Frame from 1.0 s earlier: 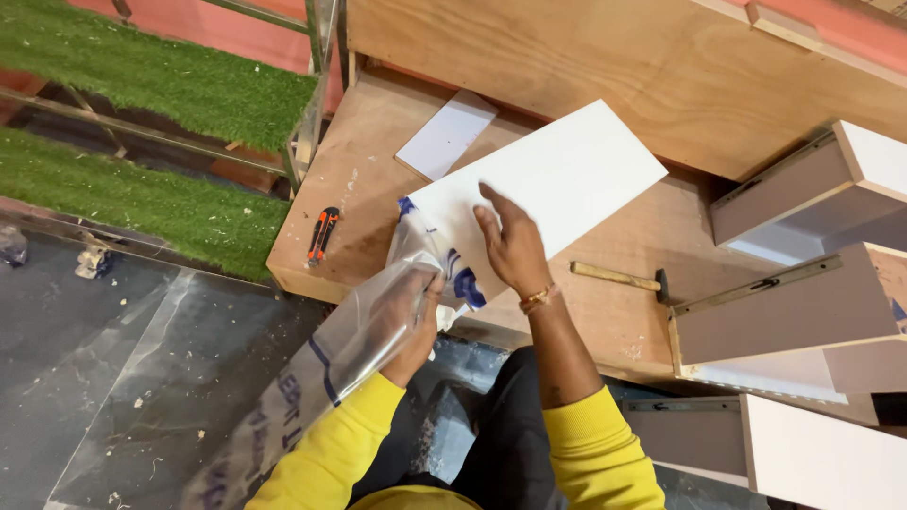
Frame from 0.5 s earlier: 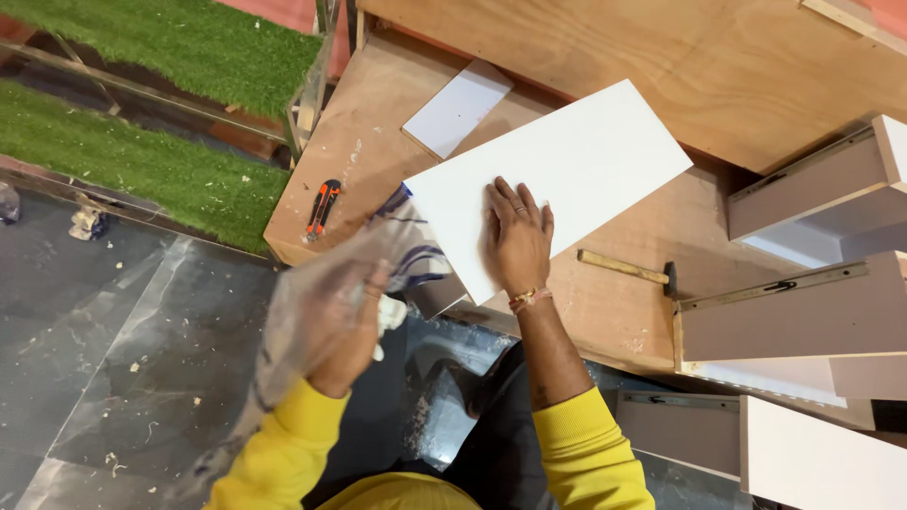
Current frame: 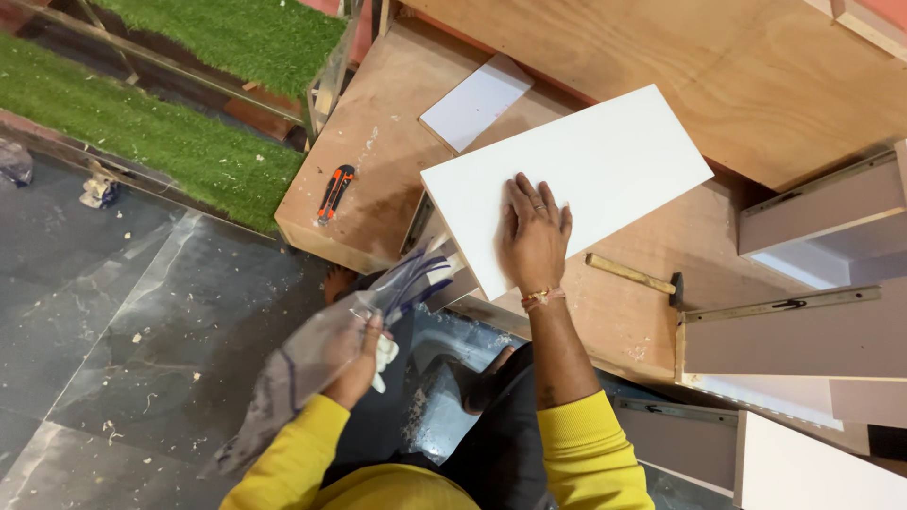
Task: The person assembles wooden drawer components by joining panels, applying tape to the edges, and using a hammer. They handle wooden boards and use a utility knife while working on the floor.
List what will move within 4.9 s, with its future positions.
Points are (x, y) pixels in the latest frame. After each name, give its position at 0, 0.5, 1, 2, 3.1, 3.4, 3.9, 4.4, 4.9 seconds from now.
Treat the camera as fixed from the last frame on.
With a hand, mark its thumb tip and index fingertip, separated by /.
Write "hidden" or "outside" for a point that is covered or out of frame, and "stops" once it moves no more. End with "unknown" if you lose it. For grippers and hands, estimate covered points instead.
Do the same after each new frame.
clear plastic film with blue print: (333, 347) (284, 370) (275, 453) (94, 410) (410, 447) (425, 434) (371, 486) (411, 496) (410, 471)
left hand: (379, 315)/(382, 324) (301, 348)/(297, 352) (205, 484)/(196, 499) (126, 504)/(127, 471) (400, 433)/(403, 402) (384, 458)/(350, 384) (405, 421)/(403, 384) (451, 498)/(424, 415) (410, 425)/(427, 412)
right hand: (510, 207)/(509, 184) (509, 209)/(509, 185) (552, 202)/(545, 188) (420, 424)/(416, 376) (438, 408)/(449, 362) (464, 391)/(463, 359) (388, 498)/(403, 414) (444, 424)/(432, 408) (502, 424)/(473, 402)

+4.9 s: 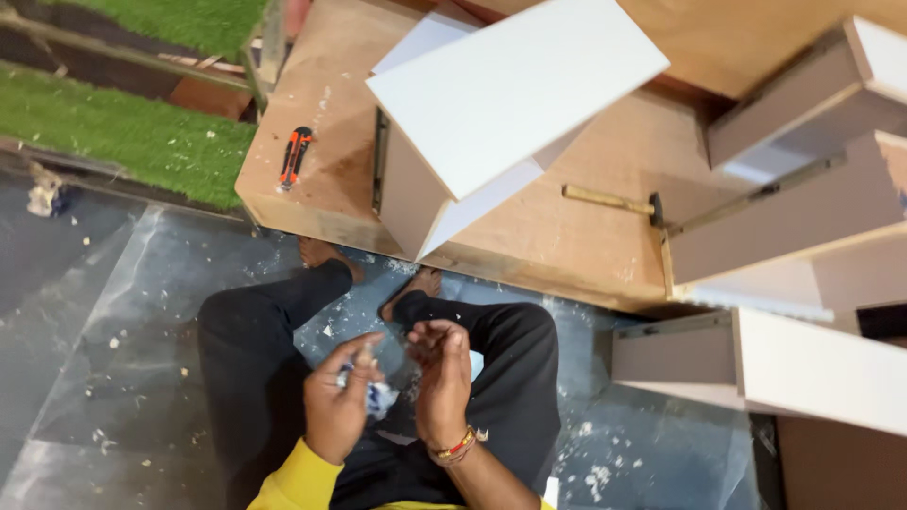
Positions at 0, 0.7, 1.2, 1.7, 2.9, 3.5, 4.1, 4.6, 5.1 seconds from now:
clear plastic film with blue print: (368, 392) (436, 388) (489, 385) (356, 397) outside outside stops
left hand: (368, 358)/(384, 344) (349, 337)/(387, 313) (451, 384)/(452, 351) (334, 348)/(340, 383) (39, 401)/(70, 331) (277, 376)/(246, 362) (319, 351)/(307, 327) (300, 331)/(289, 313) (291, 330)/(282, 314)
right hand: (457, 338)/(429, 327) (411, 381)/(403, 372) (482, 343)/(421, 324) (450, 334)/(413, 343) (427, 336)/(423, 341) (425, 327)/(419, 334) (383, 310)/(371, 332) unknown

